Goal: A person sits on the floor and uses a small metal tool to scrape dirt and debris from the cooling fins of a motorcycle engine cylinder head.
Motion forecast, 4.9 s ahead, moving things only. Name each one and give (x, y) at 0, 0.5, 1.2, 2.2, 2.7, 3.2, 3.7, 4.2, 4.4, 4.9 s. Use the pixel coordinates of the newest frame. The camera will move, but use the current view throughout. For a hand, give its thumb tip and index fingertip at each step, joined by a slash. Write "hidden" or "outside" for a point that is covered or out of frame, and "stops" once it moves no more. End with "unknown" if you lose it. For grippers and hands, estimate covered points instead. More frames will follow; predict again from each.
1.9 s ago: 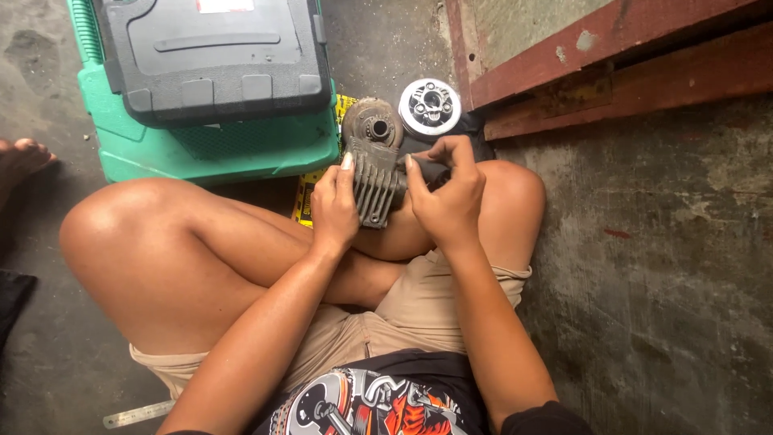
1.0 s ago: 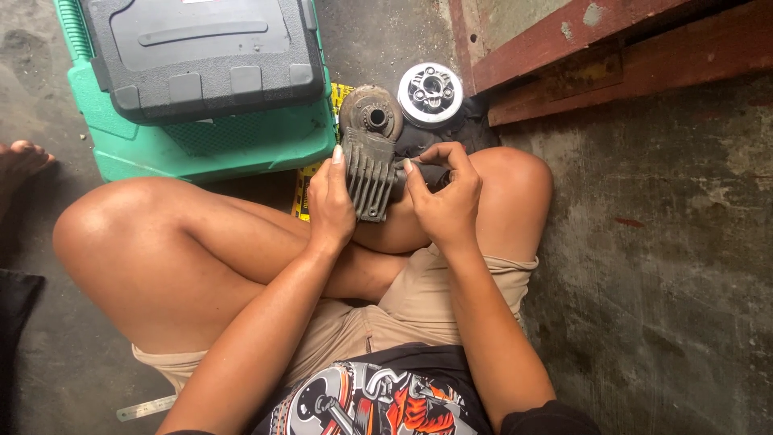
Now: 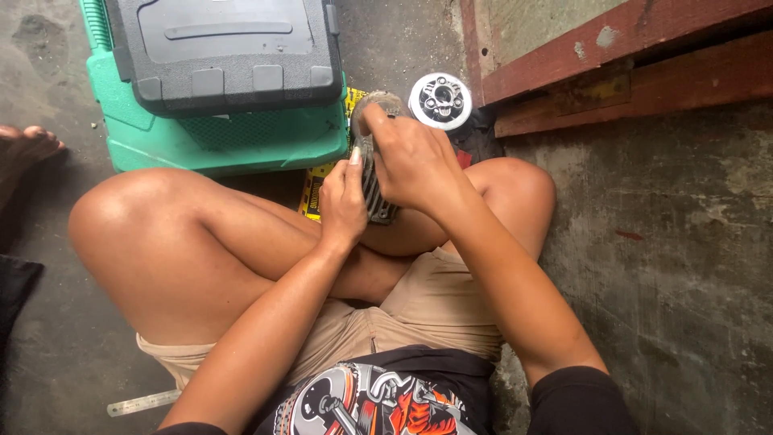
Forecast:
small metal scraping tool: hidden hidden (373, 142) hidden hidden hidden hidden hidden (398, 117) (402, 132)
right hand: (379, 155)/(369, 131) (383, 151)/(377, 136) (376, 150)/(375, 123) (383, 146)/(368, 118) (371, 142)/(363, 120) (376, 147)/(363, 120) (373, 142)/(366, 116) (389, 117)/(383, 103) (406, 126)/(410, 104) (406, 136)/(414, 118)

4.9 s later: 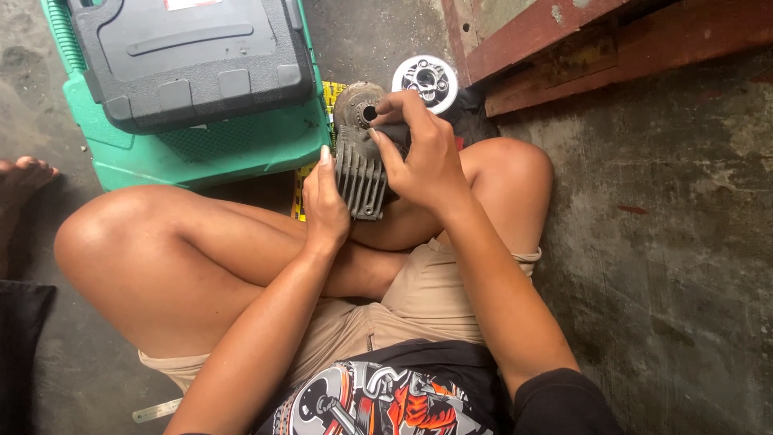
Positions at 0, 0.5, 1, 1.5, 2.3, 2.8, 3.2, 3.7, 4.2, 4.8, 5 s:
small metal scraping tool: (370, 128) (365, 149) hidden hidden (349, 145) (345, 143) hidden hidden hidden hidden hidden
right hand: (375, 132)/(380, 113) (366, 156)/(370, 138) (344, 164)/(333, 134) (347, 162)/(343, 147) (357, 152)/(349, 129) (355, 143)/(341, 123) (359, 131)/(352, 140) (354, 145)/(355, 158) (355, 138)/(354, 142) (357, 157)/(349, 169) (357, 158)/(346, 169)

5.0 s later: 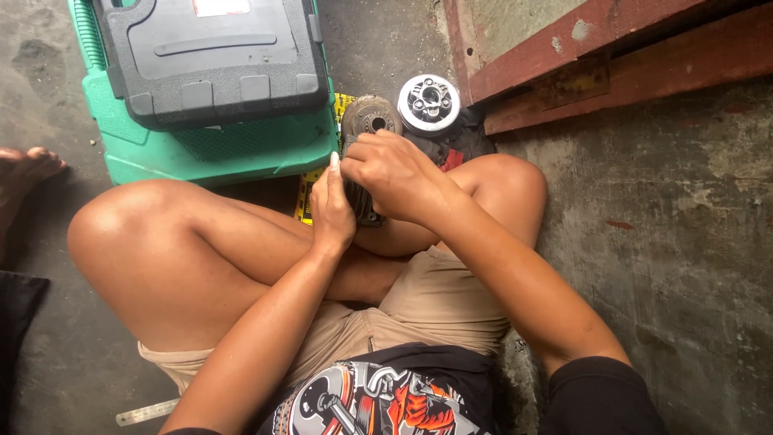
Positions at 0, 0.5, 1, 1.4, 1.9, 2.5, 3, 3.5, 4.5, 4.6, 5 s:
left hand: (328, 166)/(360, 167) (328, 165)/(361, 167) (328, 165)/(358, 170) (330, 165)/(356, 163) (322, 160)/(363, 176) (322, 162)/(365, 183) (323, 162)/(367, 185) (322, 163)/(364, 185) (325, 165)/(362, 176) stops
right hand: (368, 164)/(357, 174) (361, 165)/(358, 159) (369, 148)/(363, 153) (367, 154)/(360, 166) (353, 164)/(357, 171) (379, 162)/(371, 159) (385, 166)/(379, 160) (362, 144)/(359, 148) (360, 159)/(358, 165) (357, 161)/(357, 166) (360, 174)/(353, 176)

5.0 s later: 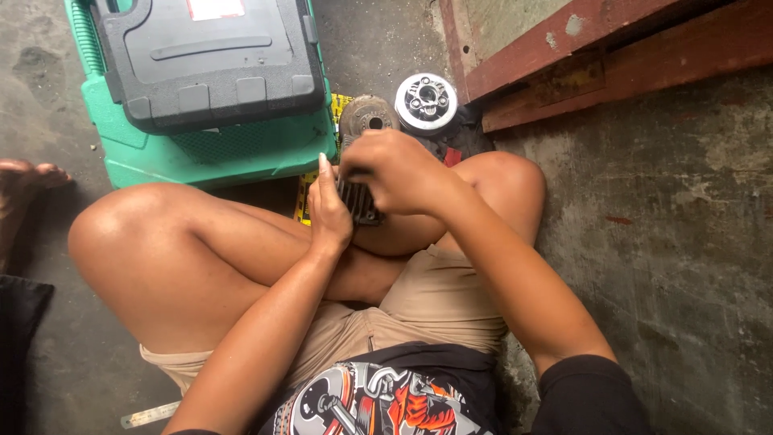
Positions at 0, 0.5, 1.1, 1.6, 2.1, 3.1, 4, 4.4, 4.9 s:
small metal scraping tool: hidden (351, 149) (357, 162) (362, 172) (384, 166) (406, 166) (362, 159) hidden hidden
left hand: (316, 166)/(361, 178) (319, 166)/(360, 186) (320, 168)/(360, 178) (318, 166)/(359, 176) (343, 161)/(360, 181) (334, 164)/(361, 179) stops
right hand: (357, 174)/(350, 177) (361, 153)/(352, 148) (354, 164)/(345, 165) (369, 177)/(365, 170) (389, 175)/(386, 167) (409, 171)/(410, 161) (370, 163)/(372, 154) (363, 155)/(368, 162) (368, 148)/(359, 160)

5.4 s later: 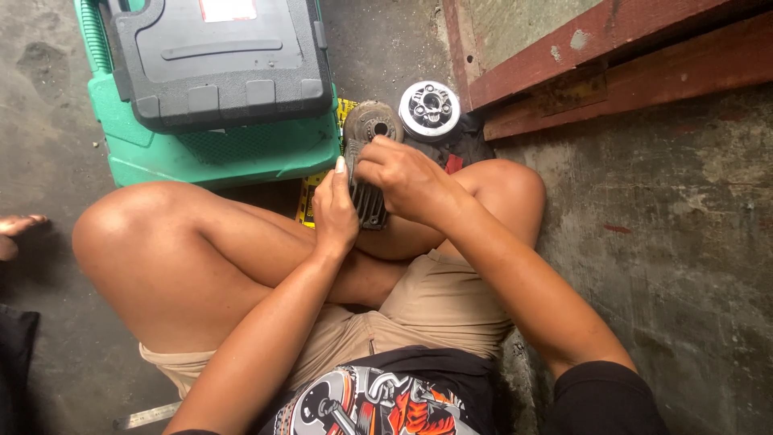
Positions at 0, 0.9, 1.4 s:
right hand: (382, 162)/(364, 179) (380, 143)/(363, 152) (376, 165)/(367, 165)

